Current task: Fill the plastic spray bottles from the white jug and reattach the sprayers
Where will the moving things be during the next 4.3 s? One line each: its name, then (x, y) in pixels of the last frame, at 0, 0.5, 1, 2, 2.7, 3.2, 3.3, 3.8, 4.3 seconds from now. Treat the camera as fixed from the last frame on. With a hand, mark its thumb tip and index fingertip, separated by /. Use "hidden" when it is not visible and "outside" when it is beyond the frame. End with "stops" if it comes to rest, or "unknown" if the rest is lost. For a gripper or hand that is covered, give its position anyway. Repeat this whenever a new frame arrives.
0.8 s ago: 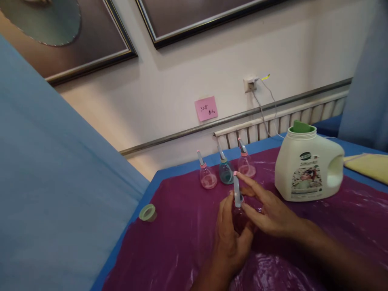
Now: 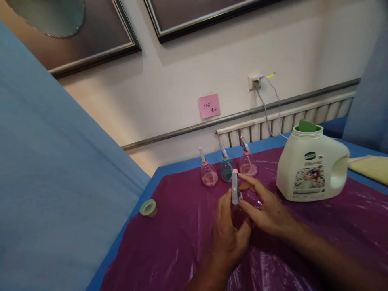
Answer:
clear pink plastic bottle: (238, 214) (236, 212) (238, 208) (234, 207) (243, 210) stops
left hand: (247, 215)/(235, 192) (245, 213)/(233, 188) (246, 210)/(235, 187) (245, 217)/(227, 188) (235, 225)/(221, 193) (235, 224)/(222, 196) (225, 237)/(217, 209) (177, 281)/(174, 259) (180, 273)/(180, 264)
right hand: (240, 200)/(237, 175) (238, 198)/(236, 172) (236, 195)/(238, 174) (233, 198)/(233, 173) (266, 213)/(256, 181) (261, 213)/(256, 185) (261, 215)/(255, 189) (281, 219)/(272, 212) (287, 216)/(286, 221)

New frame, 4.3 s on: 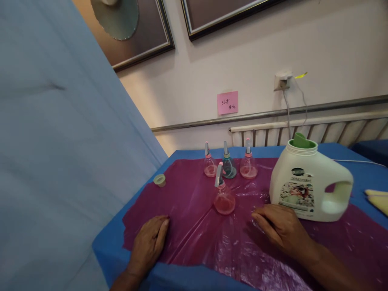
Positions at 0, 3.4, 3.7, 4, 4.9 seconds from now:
left hand: (167, 224)/(170, 220) (192, 168)/(187, 165) (190, 165)/(183, 164) (191, 168)/(186, 164) (152, 215)/(151, 200)
right hand: (255, 216)/(255, 220) (257, 213)/(259, 218) (257, 214)/(257, 218) (257, 211)/(261, 221) (249, 248)/(243, 237)

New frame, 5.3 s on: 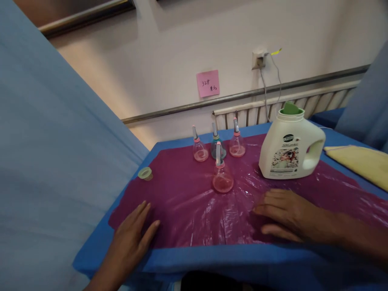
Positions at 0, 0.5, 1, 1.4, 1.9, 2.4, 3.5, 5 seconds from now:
clear pink plastic bottle: (222, 179) (220, 177) (220, 181) (219, 181) (212, 178) (215, 180) (218, 185) (218, 185)
gray and pink trigger sprayer: (219, 155) (219, 156) (217, 159) (216, 158) (208, 155) (211, 158) (213, 163) (213, 163)
left hand: (158, 223)/(155, 204) (227, 171)/(219, 155) (226, 182)/(220, 166) (221, 183)/(212, 162) (215, 177)/(207, 161) (217, 176)/(212, 164) (213, 173)/(211, 166) (213, 173)/(213, 165)
right hand: (261, 230)/(253, 218) (221, 202)/(224, 200) (226, 184)/(225, 183) (227, 183)/(226, 184) (228, 182)/(227, 183) (227, 181)/(224, 178) (227, 188)/(219, 173) (228, 183)/(218, 171)

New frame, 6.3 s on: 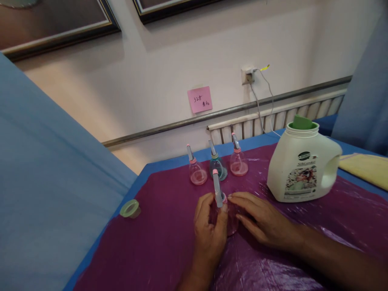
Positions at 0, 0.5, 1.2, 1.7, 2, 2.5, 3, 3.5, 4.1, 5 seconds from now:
left hand: (223, 204)/(223, 198) (224, 205)/(223, 199) (223, 205)/(224, 199) (225, 206)/(225, 199) (225, 205)/(225, 199) (226, 207)/(225, 199) (231, 211)/(227, 202) (234, 214)/(230, 204) (231, 211)/(228, 202) (231, 206)/(226, 196)
right hand: (240, 217)/(227, 203) (241, 217)/(227, 204) (241, 216)/(229, 201) (241, 216)/(229, 204) (241, 216)/(229, 204) (241, 217)/(229, 205) (241, 218)/(228, 206) (243, 219)/(230, 208) (241, 218)/(229, 205) (244, 211)/(232, 196)

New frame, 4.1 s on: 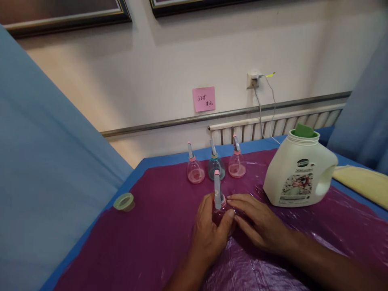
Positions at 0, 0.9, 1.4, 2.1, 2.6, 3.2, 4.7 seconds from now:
clear pink plastic bottle: (223, 218) (223, 215) (224, 213) (228, 214) (234, 216) (229, 220) hidden
gray and pink trigger sprayer: (218, 191) (217, 187) (219, 184) (226, 185) (233, 187) (227, 193) (225, 195)
white jug with green spout: (299, 171) (299, 171) (294, 170) (312, 174) (303, 189) stops
left hand: (228, 211)/(225, 202) (228, 206)/(223, 195) (228, 206)/(225, 198) (236, 210)/(228, 198) (245, 218)/(230, 198) (233, 219)/(230, 200) unknown
right hand: (237, 218)/(226, 205) (241, 211)/(231, 195) (316, 165)/(320, 148) (320, 169)/(316, 166) (290, 204)/(285, 191) (227, 206)/(230, 199) (224, 208)/(232, 179)

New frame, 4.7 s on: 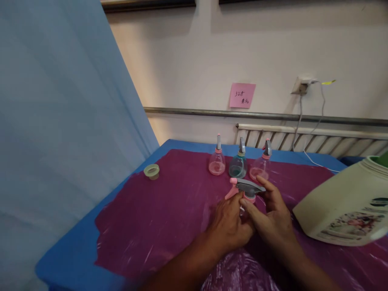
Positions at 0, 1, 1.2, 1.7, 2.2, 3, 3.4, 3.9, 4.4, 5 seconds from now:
clear pink plastic bottle: hidden (248, 211) (247, 212) (247, 210) (251, 206) (245, 206) (242, 206) (243, 203) (240, 202) (232, 198)
gray and pink trigger sprayer: (247, 189) (269, 197) (295, 197) (309, 200) (162, 223) (150, 211) stops
white jug with green spout: (347, 205) (347, 205) (347, 205) (347, 205) (347, 205) (347, 205) (347, 205) (347, 205) (347, 205) (332, 195)
right hand: (243, 200)/(257, 177) (260, 202)/(262, 186) (278, 201)/(282, 182) (281, 202)/(293, 173) (167, 213)/(162, 213) (202, 229)/(186, 224) (262, 230)/(255, 227) (262, 230)/(251, 225) (307, 240)/(299, 228) (364, 194)/(355, 191)

